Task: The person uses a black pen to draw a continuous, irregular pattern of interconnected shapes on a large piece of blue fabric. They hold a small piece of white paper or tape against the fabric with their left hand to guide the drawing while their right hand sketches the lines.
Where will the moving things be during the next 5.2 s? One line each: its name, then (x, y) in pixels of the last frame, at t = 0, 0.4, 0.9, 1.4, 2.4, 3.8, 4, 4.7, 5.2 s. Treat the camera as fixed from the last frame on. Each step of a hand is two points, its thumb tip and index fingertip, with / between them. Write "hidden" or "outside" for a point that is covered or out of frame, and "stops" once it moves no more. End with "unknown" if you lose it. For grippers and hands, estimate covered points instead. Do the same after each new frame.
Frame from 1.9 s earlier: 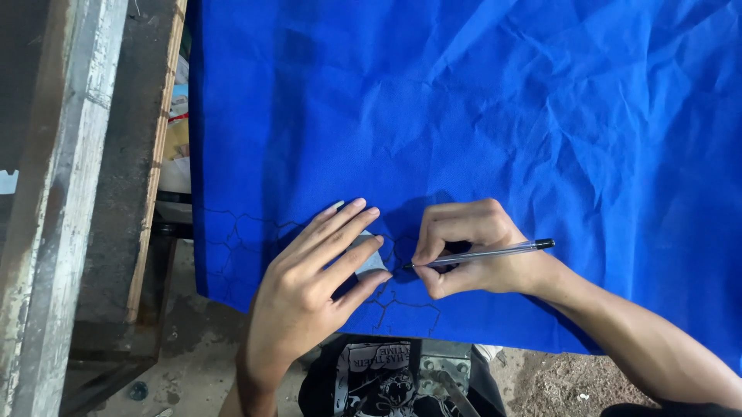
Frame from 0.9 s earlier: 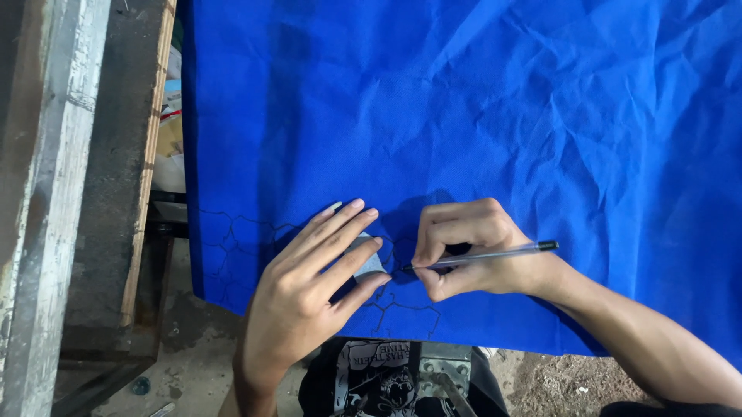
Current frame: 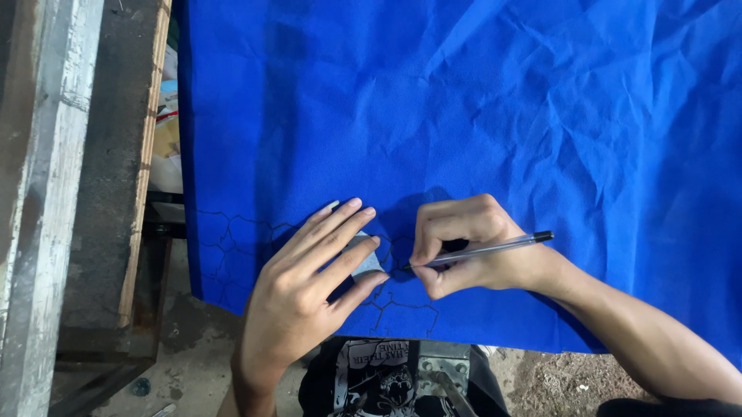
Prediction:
clear pen with black ends: (478, 251) (477, 250) (477, 249) (494, 232) (526, 279) (471, 285) (470, 286) (469, 284) (467, 281)
right hand: (413, 267)/(430, 270) (412, 266)/(430, 269) (416, 272)/(434, 272) (434, 260)/(451, 262) (452, 271)/(471, 277) (399, 292)/(415, 293) stops

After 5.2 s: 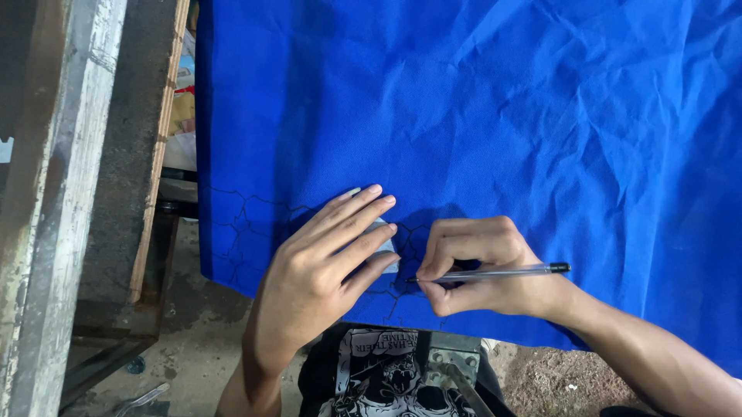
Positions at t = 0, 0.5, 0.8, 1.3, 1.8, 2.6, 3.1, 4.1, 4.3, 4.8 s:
clear pen with black ends: (489, 273) (488, 272) (489, 273) (492, 277) (492, 278) (491, 278) (488, 276) (489, 274) (494, 269) (575, 215)
right hand: (416, 281)/(433, 282) (415, 278)/(435, 281) (416, 276)/(438, 279) (416, 282)/(436, 285) (416, 283)/(438, 286) (417, 281)/(438, 286) (415, 278)/(437, 282) (416, 277)/(436, 280) (418, 271)/(440, 273) (505, 177)/(518, 185)

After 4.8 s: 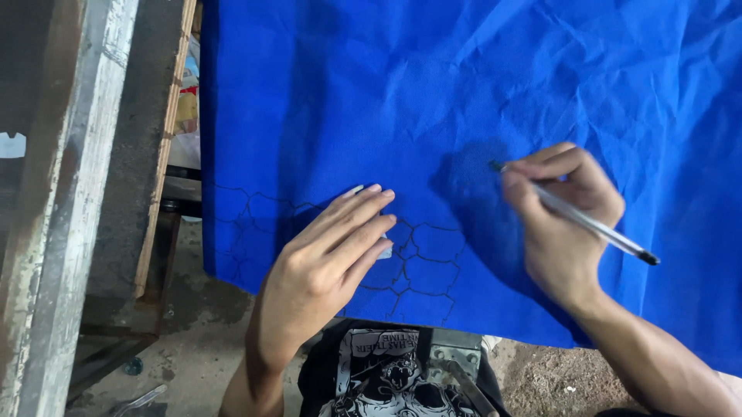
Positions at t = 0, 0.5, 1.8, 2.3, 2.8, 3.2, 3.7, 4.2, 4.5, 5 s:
clear pen with black ends: (574, 213) (509, 269) (495, 292) stops
left hand: (392, 242)/(398, 221) (402, 253)/(396, 242) stops
right hand: (505, 175)/(518, 184) (436, 273)/(446, 277) (418, 288)/(445, 293) stops

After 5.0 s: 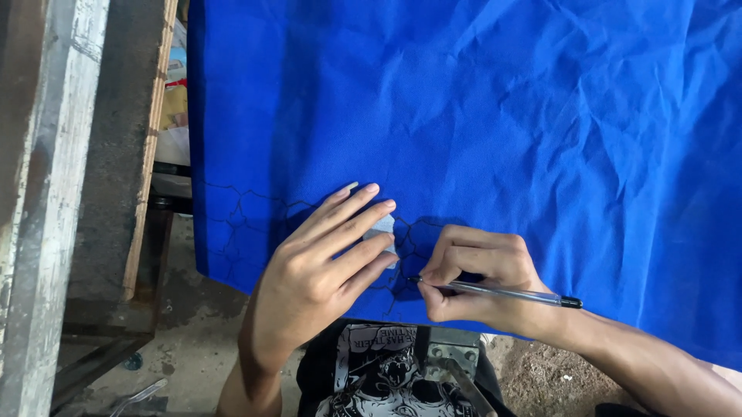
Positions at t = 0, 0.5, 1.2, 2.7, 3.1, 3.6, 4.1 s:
clear pen with black ends: (495, 291) (496, 291) (512, 260) (484, 312) stops
right hand: (415, 282)/(446, 290) (414, 282)/(446, 288) (436, 271)/(460, 273) (409, 319)/(432, 319) stops

